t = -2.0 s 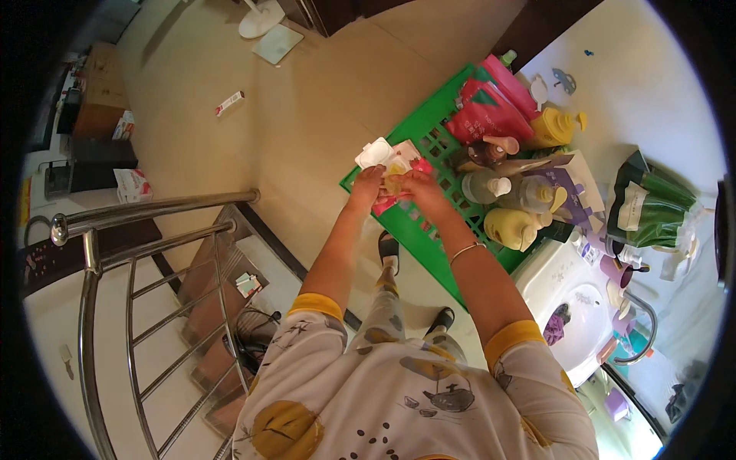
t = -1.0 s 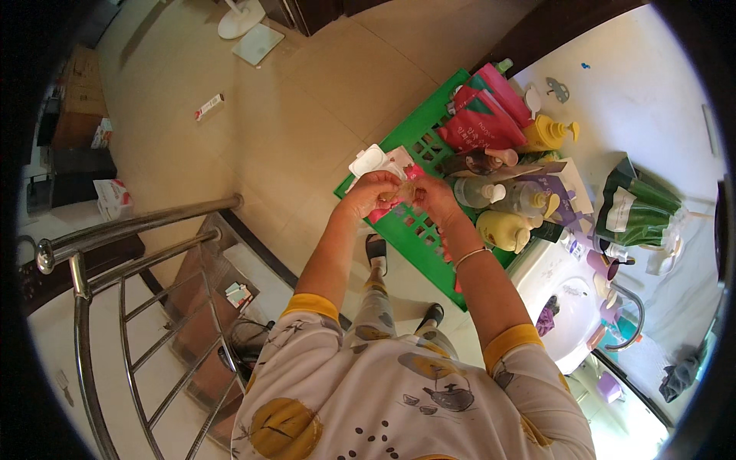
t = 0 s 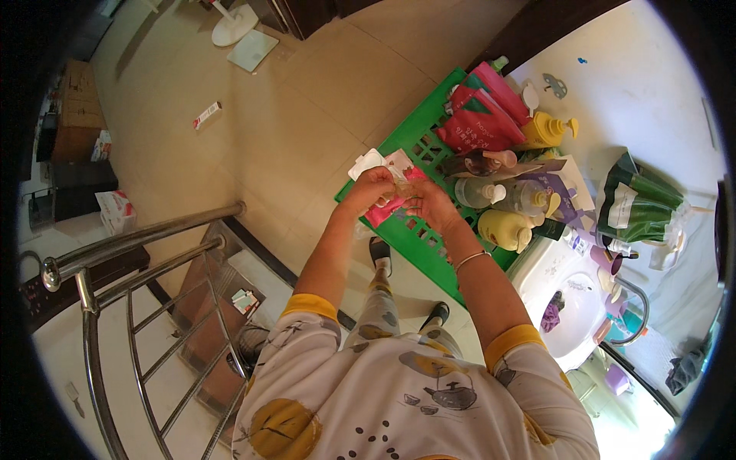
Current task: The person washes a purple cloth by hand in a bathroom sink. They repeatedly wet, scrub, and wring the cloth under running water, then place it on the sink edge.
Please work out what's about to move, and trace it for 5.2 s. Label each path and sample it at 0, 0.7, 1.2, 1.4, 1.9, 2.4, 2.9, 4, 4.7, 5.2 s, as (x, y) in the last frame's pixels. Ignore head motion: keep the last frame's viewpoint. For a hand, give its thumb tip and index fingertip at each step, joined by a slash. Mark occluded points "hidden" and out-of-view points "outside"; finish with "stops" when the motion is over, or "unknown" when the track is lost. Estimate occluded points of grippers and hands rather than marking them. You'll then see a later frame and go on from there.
purple cloth: (551, 314) (551, 314) (551, 314) (551, 314) (551, 314) (551, 314) (543, 315) (559, 324) (565, 319) (564, 316)
small yellow soap piece: (400, 191) hidden hidden hidden hidden hidden (554, 324) (568, 329) (572, 319) hidden
left hand: (394, 188)/(392, 185) (400, 194)/(396, 194) (399, 197)/(395, 198) (396, 199)/(395, 198) (373, 186)/(376, 176) (468, 231)/(472, 223) (532, 313)/(537, 304) (564, 304)/(573, 312) (568, 305)/(574, 310) (572, 309)/(576, 311)
right hand: (412, 183)/(408, 186) (405, 193)/(403, 191) (406, 199)/(406, 197) (412, 191)/(412, 193) (427, 228)/(424, 230) (518, 304)/(515, 294) (554, 328)/(552, 322) (562, 343)/(567, 335) (582, 318)/(581, 311) (569, 319)/(573, 306)

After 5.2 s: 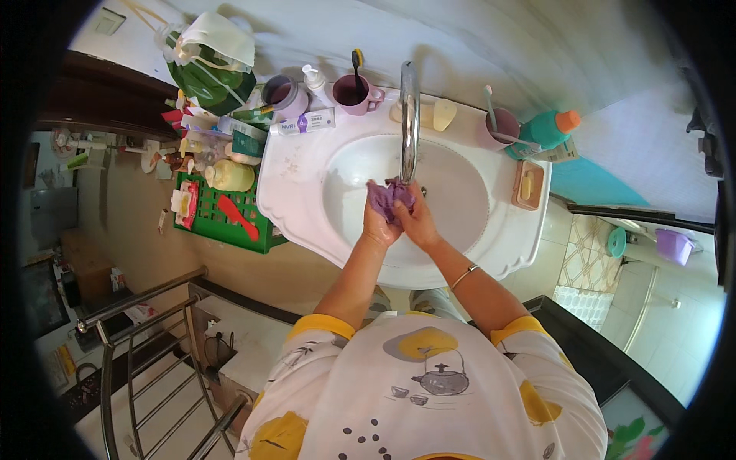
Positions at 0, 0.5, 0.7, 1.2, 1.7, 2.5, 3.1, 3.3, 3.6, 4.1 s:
purple cloth: (391, 199) (390, 190) (395, 193) (397, 190) (402, 199) (393, 188) (412, 205) (399, 201) (411, 196) (397, 200)
left hand: (369, 184)/(405, 182) (388, 182)/(398, 183) (382, 174)/(399, 178) (388, 177)/(403, 182) (398, 183)/(406, 183) (393, 179)/(398, 179) (402, 176)/(411, 180) (395, 177)/(405, 176) stops
right hand: (402, 198)/(406, 179) (394, 189)/(401, 188) (396, 177)/(407, 182) (395, 185)/(403, 188) (408, 184)/(411, 190) (399, 199)/(399, 196) (408, 169)/(413, 175) (395, 183)/(403, 188) (421, 170)/(418, 179) (389, 186)/(397, 186)

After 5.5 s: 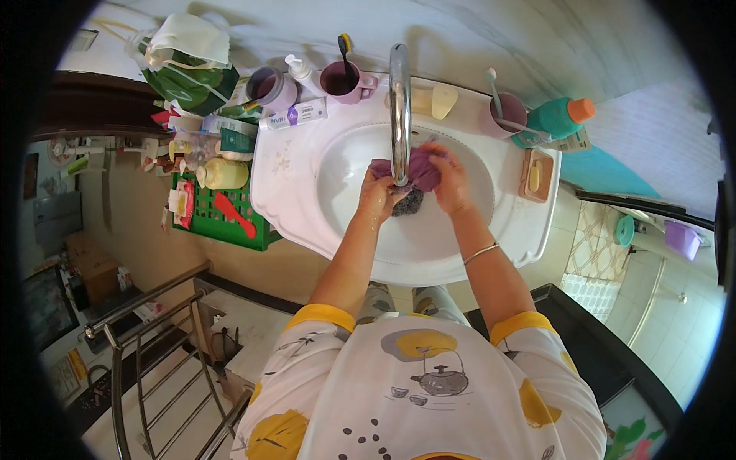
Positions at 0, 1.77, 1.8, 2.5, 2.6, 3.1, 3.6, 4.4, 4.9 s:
purple cloth: (412, 170) (391, 188) (399, 200) (402, 188) (404, 184) (413, 196) (402, 193) (406, 191) (403, 187)
left hand: (398, 171)/(394, 165) (399, 173)/(408, 174) (400, 174)/(411, 175) (360, 171)/(400, 171) (361, 171)/(403, 173) (361, 171)/(388, 176) (372, 175)/(392, 164) (370, 170)/(400, 156) (357, 170)/(385, 152)
right hand: (431, 156)/(424, 152) (400, 179)/(403, 185) (407, 172)/(410, 179) (403, 191)/(403, 181) (402, 193)/(404, 181) (413, 184)/(409, 177) (433, 177)/(426, 168) (430, 177)/(437, 157) (447, 197)/(447, 182)

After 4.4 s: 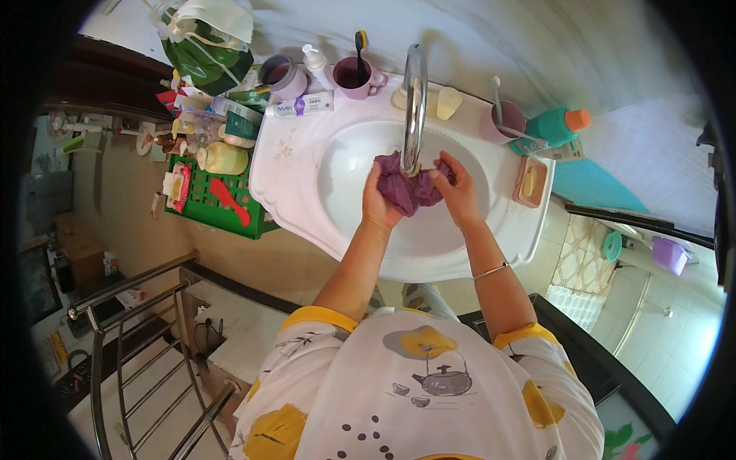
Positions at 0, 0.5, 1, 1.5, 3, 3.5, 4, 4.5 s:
purple cloth: (407, 186) (406, 181) (417, 187) (404, 177) (405, 191) (420, 196) (403, 192) (399, 200)
small yellow soap piece: hidden (426, 182) (405, 183) hidden hidden hidden hidden hidden
left hand: (374, 163)/(404, 152) (362, 161)/(391, 146) (400, 158)/(412, 155) (388, 162)/(384, 152) (400, 160)/(412, 164) (408, 159)/(424, 167) (400, 166)/(402, 162) (390, 164)/(414, 169)
right hand: (431, 175)/(439, 156) (447, 194)/(448, 180) (424, 188)/(420, 166) (433, 169)/(428, 149) (409, 172)/(414, 182) (413, 167)/(418, 178) (409, 188)/(408, 189) (396, 186)/(405, 194)

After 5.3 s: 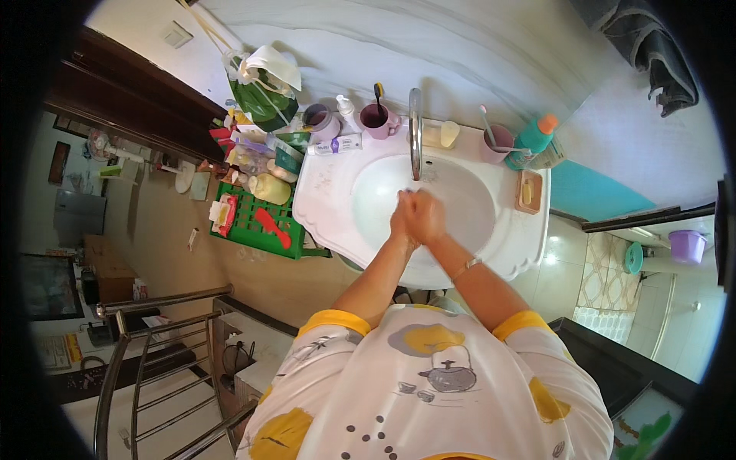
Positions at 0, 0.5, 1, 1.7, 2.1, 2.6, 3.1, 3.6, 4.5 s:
purple cloth: (412, 207) (433, 215) (414, 207) (425, 215) (409, 214) (413, 213) (404, 203) stops
left hand: (405, 193)/(420, 196) (420, 185)/(442, 190) (391, 195)/(398, 189) (403, 190)/(423, 193) (381, 196)/(396, 194) (392, 200)/(401, 195) (390, 195)/(403, 189) (389, 198)/(404, 189) (395, 203)/(407, 197)
right hand: (406, 200)/(409, 207) (443, 171)/(438, 175) (427, 221)/(424, 198) (438, 190)/(437, 195) (420, 217)/(418, 201) (423, 200)/(418, 193) (409, 215)/(406, 199) (410, 204)/(409, 200) (400, 207)/(404, 208)

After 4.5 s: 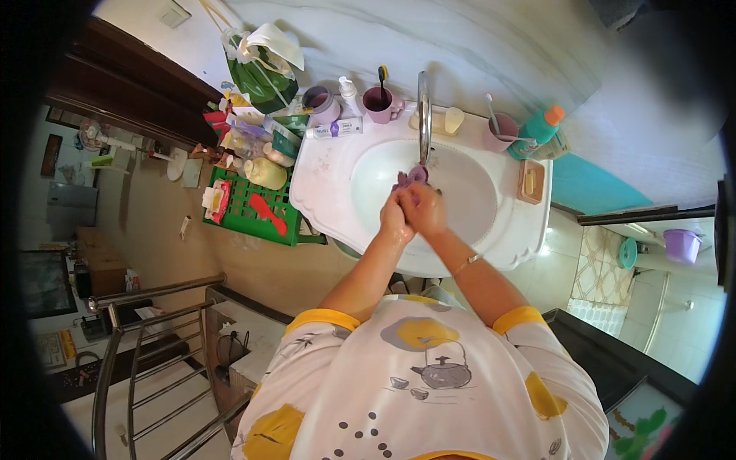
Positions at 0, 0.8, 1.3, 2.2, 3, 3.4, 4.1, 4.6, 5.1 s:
purple cloth: (412, 184) (405, 190) (422, 202) (424, 200) (439, 203) (434, 197) (438, 202) (434, 209) (415, 189)
left hand: (400, 189)/(412, 182) (394, 179)/(407, 181) (406, 179)/(418, 181) (405, 178)/(417, 180) (419, 177)/(434, 179) (423, 177)/(432, 177) (405, 188)/(408, 184) (399, 205)/(402, 201) (405, 193)/(406, 192)
right hand: (406, 192)/(410, 194) (399, 193)/(407, 201) (418, 179)/(425, 188) (424, 174)/(427, 177) (429, 170)/(436, 180) (435, 171)/(432, 170) (443, 197)/(445, 192) (439, 201)/(441, 198) (416, 190)/(415, 184)

